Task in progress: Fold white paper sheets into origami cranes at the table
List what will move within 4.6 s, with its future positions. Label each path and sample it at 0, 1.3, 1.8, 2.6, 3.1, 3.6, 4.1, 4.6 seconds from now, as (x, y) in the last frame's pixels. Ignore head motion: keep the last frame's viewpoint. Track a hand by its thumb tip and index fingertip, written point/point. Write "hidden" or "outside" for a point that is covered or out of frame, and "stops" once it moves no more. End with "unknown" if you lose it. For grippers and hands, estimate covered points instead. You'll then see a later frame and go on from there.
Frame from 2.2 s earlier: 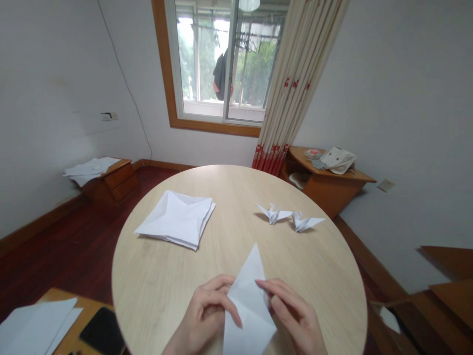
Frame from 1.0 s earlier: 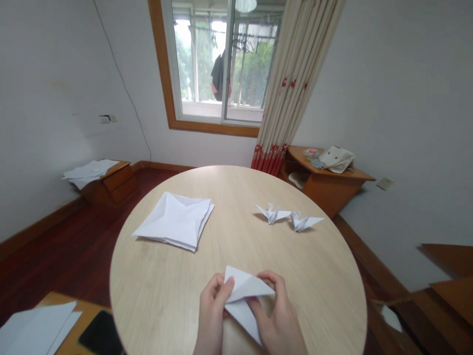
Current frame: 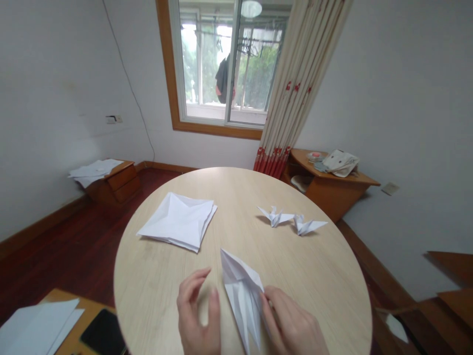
creased white paper sheet: (243, 296) hidden (166, 180) (183, 218) stops
white origami crane paper: (304, 227) (304, 227) (304, 227) (284, 260) (257, 287) (244, 283) (252, 278) (252, 275)

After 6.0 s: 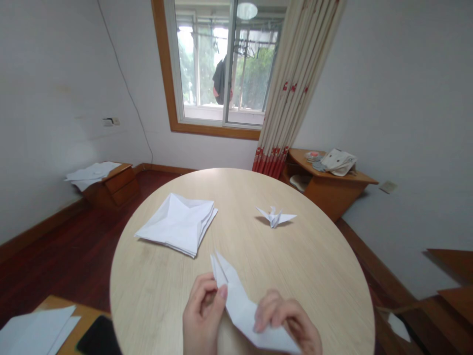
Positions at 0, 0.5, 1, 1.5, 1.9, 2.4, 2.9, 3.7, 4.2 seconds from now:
white origami crane paper: (244, 309) (251, 310) (256, 314) (258, 313) (257, 316) (250, 318) (253, 325) (250, 327) (246, 312)
left hand: (227, 289)/(228, 299) (236, 298)/(226, 280) (228, 308)/(239, 310) (244, 327)/(253, 336) (244, 323)/(254, 321) (244, 312)/(251, 320) (248, 324)/(247, 317) (245, 308)/(231, 323) (236, 308)/(235, 293)
right hand: (286, 325)/(267, 328) (247, 314)/(230, 288) (270, 301)/(255, 299) (265, 293)/(261, 317) (264, 291)/(265, 287) (262, 293)/(255, 285) (257, 316)/(254, 293) (258, 319)/(247, 312) (261, 310)/(255, 281)

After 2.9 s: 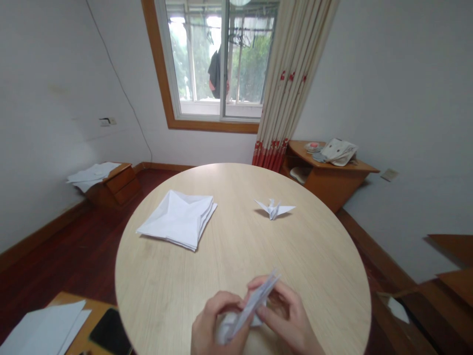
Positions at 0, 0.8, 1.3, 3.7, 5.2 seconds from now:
white origami crane paper: (250, 310) (246, 311) (243, 298) (236, 292) (244, 295)
left hand: (245, 309)/(244, 303) (242, 295)/(229, 308) (233, 294)/(232, 281) unknown
right hand: (254, 302)/(251, 281) (254, 304)/(244, 298) (258, 296)/(253, 270) (249, 281)/(247, 285) (267, 308)/(250, 285)

